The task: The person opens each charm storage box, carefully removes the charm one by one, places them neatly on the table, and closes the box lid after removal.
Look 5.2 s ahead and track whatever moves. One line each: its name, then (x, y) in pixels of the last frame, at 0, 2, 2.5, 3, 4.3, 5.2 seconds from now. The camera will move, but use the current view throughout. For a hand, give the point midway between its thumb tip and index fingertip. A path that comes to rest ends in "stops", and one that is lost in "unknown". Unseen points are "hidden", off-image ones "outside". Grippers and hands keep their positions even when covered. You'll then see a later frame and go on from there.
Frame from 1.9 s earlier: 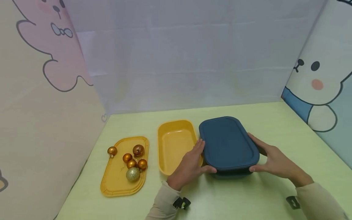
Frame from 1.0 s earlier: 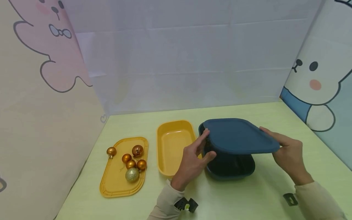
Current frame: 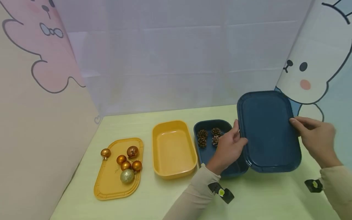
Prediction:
dark blue box lid: (268, 131) (269, 152) stops
left hand: (240, 128) (261, 139) (249, 124) (212, 120) (195, 139) (201, 133)
right hand: (292, 119) (286, 143) (283, 140) (266, 134) (239, 149) (240, 152)

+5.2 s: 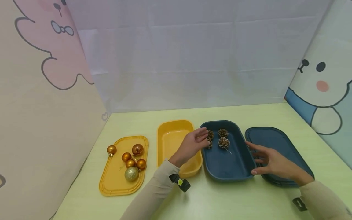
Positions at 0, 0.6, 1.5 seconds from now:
left hand: (207, 134) (219, 137) (224, 141)

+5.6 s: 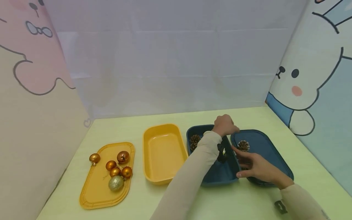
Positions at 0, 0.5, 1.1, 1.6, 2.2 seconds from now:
brown pine cone: hidden (210, 137) (211, 139) (211, 140) (217, 133)
left hand: (234, 130) (212, 130) (210, 139) (211, 139) (218, 135)

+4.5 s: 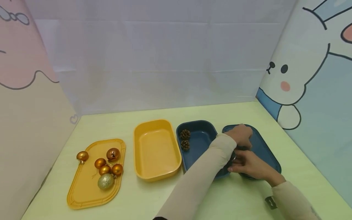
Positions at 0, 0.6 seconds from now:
left hand: (247, 144) (233, 126)
right hand: (226, 164) (225, 157)

